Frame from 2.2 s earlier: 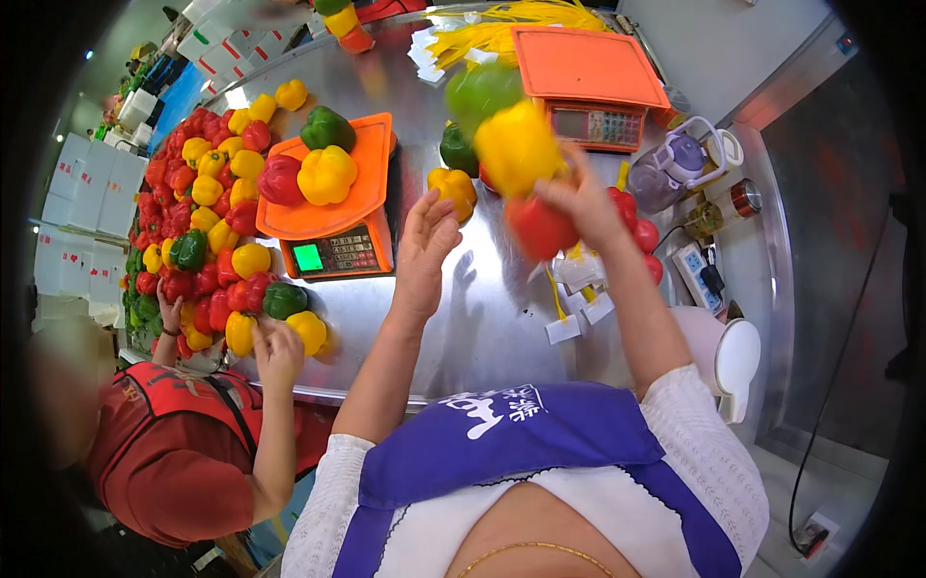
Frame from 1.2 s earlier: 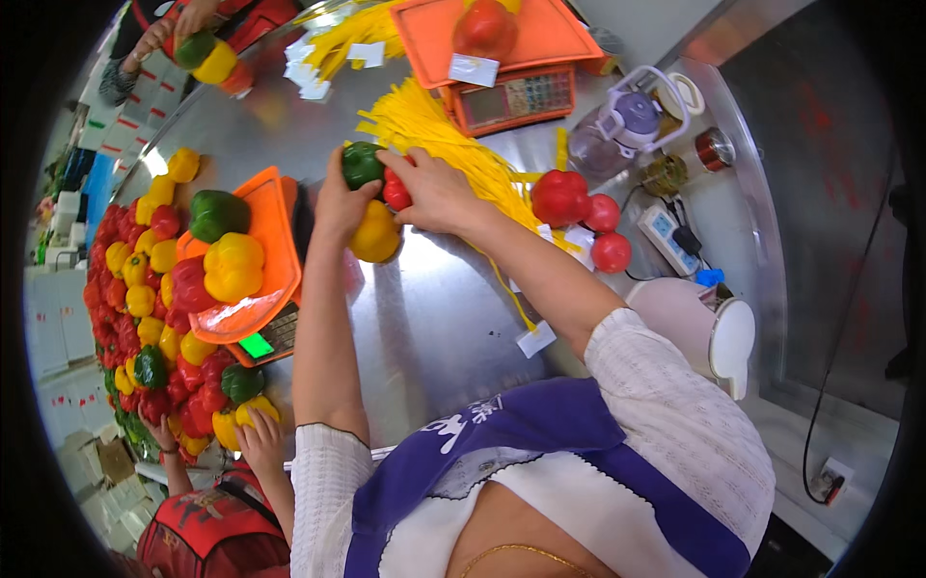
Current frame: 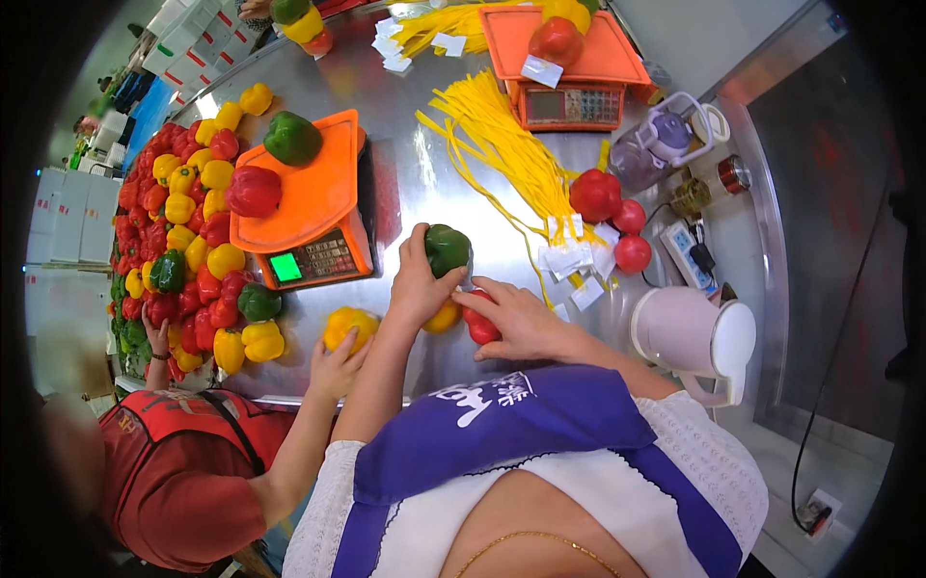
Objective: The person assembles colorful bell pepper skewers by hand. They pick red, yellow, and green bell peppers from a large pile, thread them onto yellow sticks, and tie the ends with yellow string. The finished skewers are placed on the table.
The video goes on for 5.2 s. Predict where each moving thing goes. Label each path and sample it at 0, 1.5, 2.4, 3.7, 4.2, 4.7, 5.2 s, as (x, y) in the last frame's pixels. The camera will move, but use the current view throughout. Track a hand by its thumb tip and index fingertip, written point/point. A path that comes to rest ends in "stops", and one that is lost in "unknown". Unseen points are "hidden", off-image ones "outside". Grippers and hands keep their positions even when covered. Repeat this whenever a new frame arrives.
yellow mesh bag with white label: (538, 275) (429, 341) (522, 365) (534, 373) (518, 407) (502, 375) (514, 367)
left hand: (459, 269)/(421, 220) (393, 306)/(424, 296) (526, 384)/(521, 379) (524, 409)/(519, 396) (494, 416)/(499, 408) (484, 392)/(484, 383) (503, 388)/(500, 379)
right hand: (480, 344)/(461, 291) (477, 384)/(478, 375) (525, 368)/(523, 355) (549, 354)/(544, 359) (540, 379)/(531, 383) (529, 336)/(519, 341) (533, 335)/(518, 331)

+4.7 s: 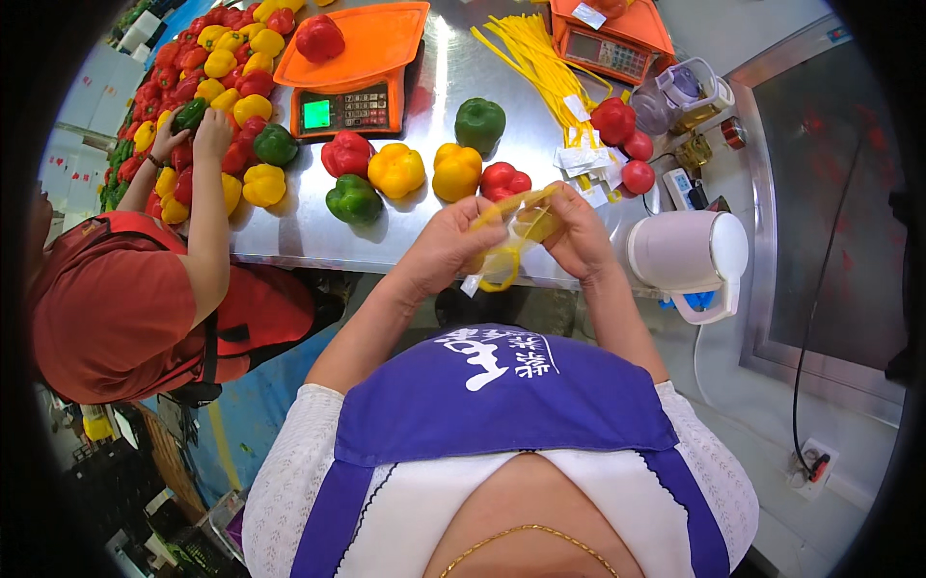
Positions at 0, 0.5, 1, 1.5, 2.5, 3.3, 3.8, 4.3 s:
red bell pepper: (503, 184) (503, 184) (503, 184) (503, 184) (518, 208) (525, 209) (464, 142) (476, 144)
yellow mesh bag with white label: (514, 231) (528, 229) (518, 227) (493, 250) (519, 215) (527, 227) (463, 173) (472, 169)
left hand: (501, 224)/(500, 220) (517, 231)/(514, 227) (497, 215)/(493, 219) (473, 209)/(473, 212) (494, 185)/(499, 187) (499, 186)/(503, 202) (431, 120)/(443, 138) (442, 137)/(433, 145)
right hand: (551, 186)/(540, 191) (551, 195)/(537, 190) (547, 199)/(532, 194) (504, 239)/(499, 235) (546, 194)/(554, 200) (545, 182)/(537, 189) (480, 132)/(471, 140) (487, 143)/(478, 147)

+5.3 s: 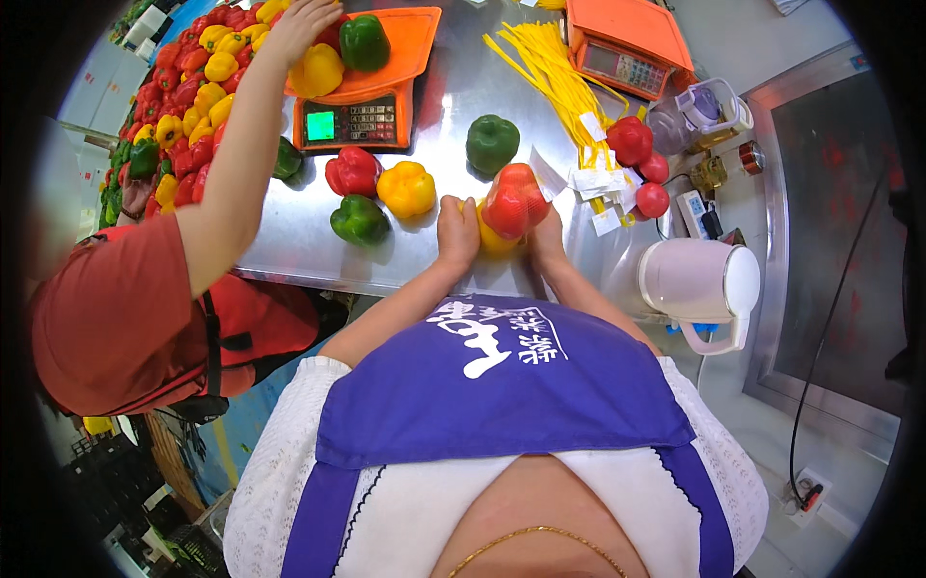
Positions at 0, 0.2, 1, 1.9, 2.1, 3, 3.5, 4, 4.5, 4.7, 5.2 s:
red bell pepper: (515, 201) (516, 197) (511, 96) (526, 120) (540, 123) (551, 213) (553, 267) (482, 292) (485, 279) (445, 259) (441, 258)
yellow bell pepper: (498, 234) (499, 231) (494, 142) (499, 148) (508, 147) (579, 164) (580, 245) (508, 288) (516, 278) (515, 232) (502, 237)
green bell pepper: (492, 144) (492, 144) (492, 144) (479, 155) (481, 156) hidden (726, 555) outside (529, 518) (591, 263) (554, 233)
yellow mesh bag with white label: (505, 220) (507, 216) (499, 125) (508, 142) (517, 143) (571, 133) (577, 213) (515, 264) (521, 256) (524, 223) (511, 234)
left hand: (472, 198)/(460, 204) (473, 197)/(462, 204) (466, 111)/(469, 119) (467, 135)/(459, 143) (473, 131)/(466, 139) (562, 4)/(526, 15) (544, 148)/(579, 139) (595, 219)/(605, 167) (631, 193)/(640, 173) (572, 170)/(578, 99) (483, 274)/(481, 225)
right hand: (525, 198)/(520, 203) (523, 197)/(520, 199) (521, 105)/(523, 116) (512, 125)/(509, 119) (519, 120)/(514, 119) (628, 9)/(625, 19) (631, 145)/(646, 136) (623, 197)/(642, 189) (563, 164)/(552, 139) (643, 140)/(612, 138) (593, 194)/(575, 191)

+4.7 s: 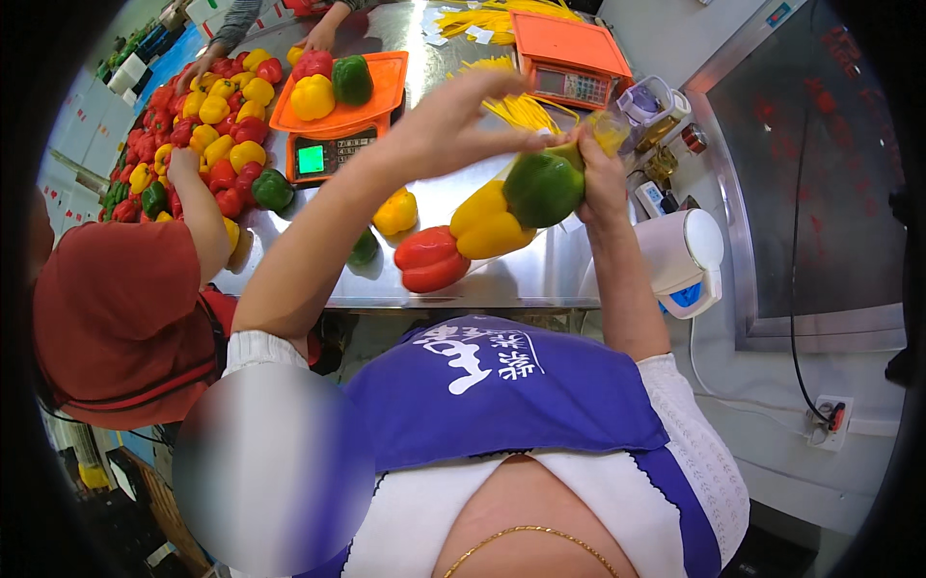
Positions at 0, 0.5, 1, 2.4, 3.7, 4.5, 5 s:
red bell pepper: (431, 259) (426, 273) (439, 255) (415, 247) (440, 257) (419, 253) (410, 256)
yellow bell pepper: (489, 221) (479, 247) (488, 244) (488, 235) (482, 241) (492, 249) (485, 252)
green bell pepper: (544, 188) (523, 228) (534, 225) (525, 219) (530, 224) (533, 230) (526, 235)
yellow mesh bag with white label: (496, 217) (488, 243) (494, 241) (495, 232) (489, 239) (499, 245) (493, 248)
left hand: (525, 150)/(522, 99) (467, 279)/(459, 238) (455, 271)/(448, 225) (497, 261)/(482, 202) (459, 278)/(446, 227) (475, 273)/(470, 235) (471, 274)/(463, 237)
right hand: (584, 129)/(559, 133) (557, 200)/(540, 199) (564, 196)/(556, 197) (561, 192)/(552, 192) (563, 180)/(555, 186) (564, 191)/(557, 198) (559, 192)/(552, 199)

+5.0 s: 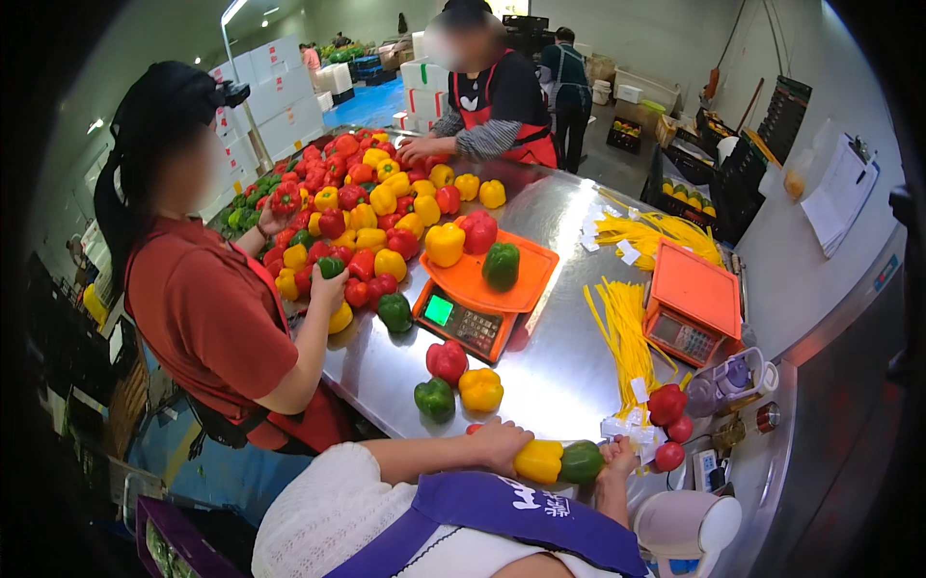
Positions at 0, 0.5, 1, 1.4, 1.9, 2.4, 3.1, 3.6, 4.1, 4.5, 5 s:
red bell pepper: (477, 432) (480, 439) (462, 437) (471, 436) hidden hidden hidden (506, 436) stops
yellow bell pepper: (538, 461) (541, 462) (512, 445) (521, 442) hidden hidden (533, 451) (523, 436) (525, 433) (527, 440) (536, 444)
green bell pepper: (580, 462) (577, 459) (575, 453) (574, 448) (572, 437) (570, 443) (558, 424) (547, 411) (551, 410) (553, 421) (553, 425)
yellow mesh bag with white label: (547, 461) (551, 461) (515, 445) (524, 442) (605, 405) (594, 411) (571, 404) (553, 395) (551, 400) (556, 411) (553, 421)
left hand: (515, 475)/(526, 443) (549, 481)/(557, 444) (577, 474)/(596, 436) (590, 469)/(617, 416) (585, 433)/(600, 398) (581, 414)/(592, 399) (564, 385)/(572, 377) (542, 362)/(553, 358) (562, 359)/(564, 369) (571, 376)/(574, 375) (569, 401)/(572, 391)
right hand: (628, 434)/(619, 438) (625, 432)/(614, 437) (602, 434)/(593, 436) (626, 419)/(614, 422) (594, 396)/(587, 401) (575, 400)/(584, 381) (617, 379)/(606, 370) (618, 363)/(598, 358) (604, 361)/(587, 365) (582, 362)/(580, 366) (574, 376)/(574, 375)

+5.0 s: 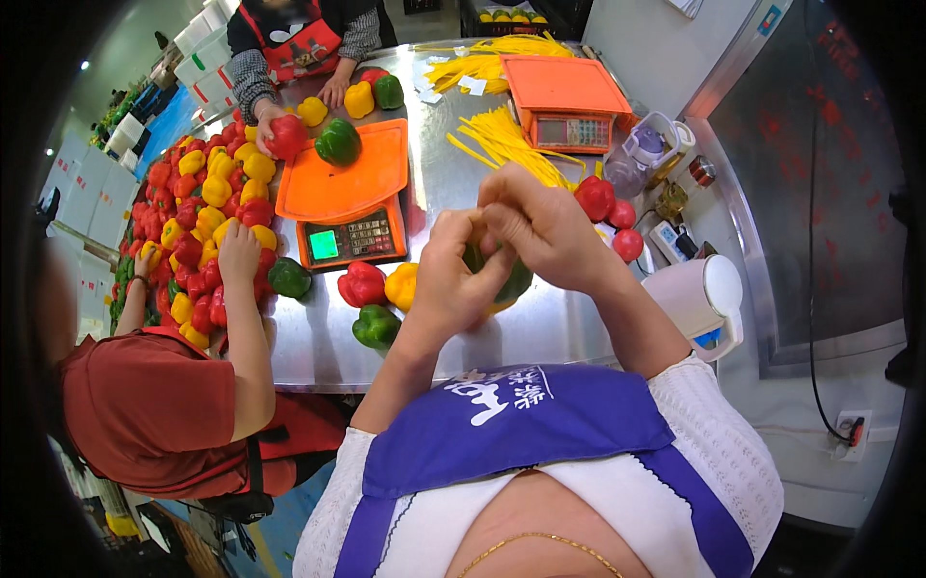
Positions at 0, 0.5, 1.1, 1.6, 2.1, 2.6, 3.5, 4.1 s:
red bell pepper: (463, 318) (462, 316) (467, 312) (466, 310) (456, 304) stops
yellow bell pepper: (498, 305) (476, 316) (483, 316) (482, 311) (473, 298) (466, 293) stops
green bell pepper: (501, 275) (487, 281) (491, 282) (487, 279) (473, 268) (464, 261) (467, 251) (457, 258)
yellow mesh bag with white label: (498, 270) (479, 270) (487, 269) (484, 269) (470, 259) (462, 250) (463, 243) (456, 251)
left hand: (499, 241)/(496, 229) (480, 247)/(490, 243) (478, 242)/(488, 244) (474, 240)/(483, 250) (464, 239)/(471, 227) (451, 217)/(459, 203) (450, 216)/(443, 210) (436, 239)/(438, 246)
right hand: (487, 210)/(487, 208) (501, 245)/(478, 227) (502, 268)/(499, 246) (494, 253)/(488, 244) (482, 233)/(484, 228) (473, 223)/(475, 218) (483, 194)/(473, 186) (489, 216)/(487, 214)

